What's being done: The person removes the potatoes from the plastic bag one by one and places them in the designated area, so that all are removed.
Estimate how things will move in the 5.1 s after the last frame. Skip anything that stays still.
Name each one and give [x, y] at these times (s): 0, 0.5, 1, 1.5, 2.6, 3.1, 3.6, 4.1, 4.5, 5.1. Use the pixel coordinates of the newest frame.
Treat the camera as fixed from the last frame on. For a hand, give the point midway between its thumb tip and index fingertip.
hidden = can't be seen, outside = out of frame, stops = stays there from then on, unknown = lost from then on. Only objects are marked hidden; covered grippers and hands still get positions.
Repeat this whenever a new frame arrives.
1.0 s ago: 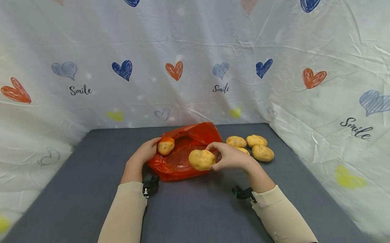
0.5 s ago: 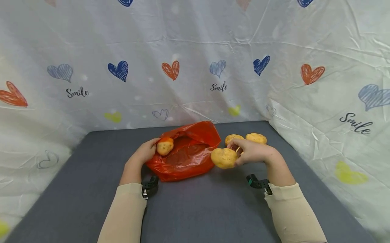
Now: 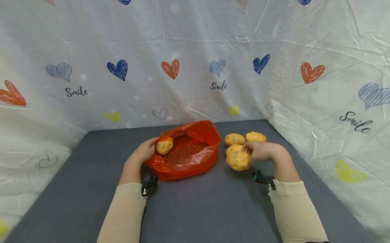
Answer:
right hand: [244, 160] [248, 165] [245, 164] [246, 163] [223, 145] [202, 149] [182, 153] [168, 152] [166, 153] [169, 151]

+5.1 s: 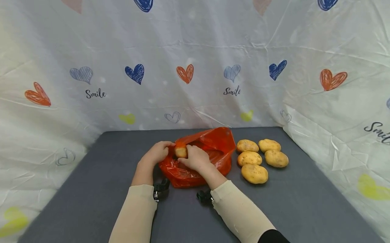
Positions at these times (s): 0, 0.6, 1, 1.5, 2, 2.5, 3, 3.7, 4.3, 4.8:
oval yellow potato: [181, 151] [185, 149] [191, 154] [199, 154] [208, 157] [231, 160] [258, 157] [284, 171] stops
right hand: [181, 155] [186, 152] [191, 156] [203, 156] [215, 158] [237, 161] [265, 159] [291, 172] [285, 171] [286, 169]

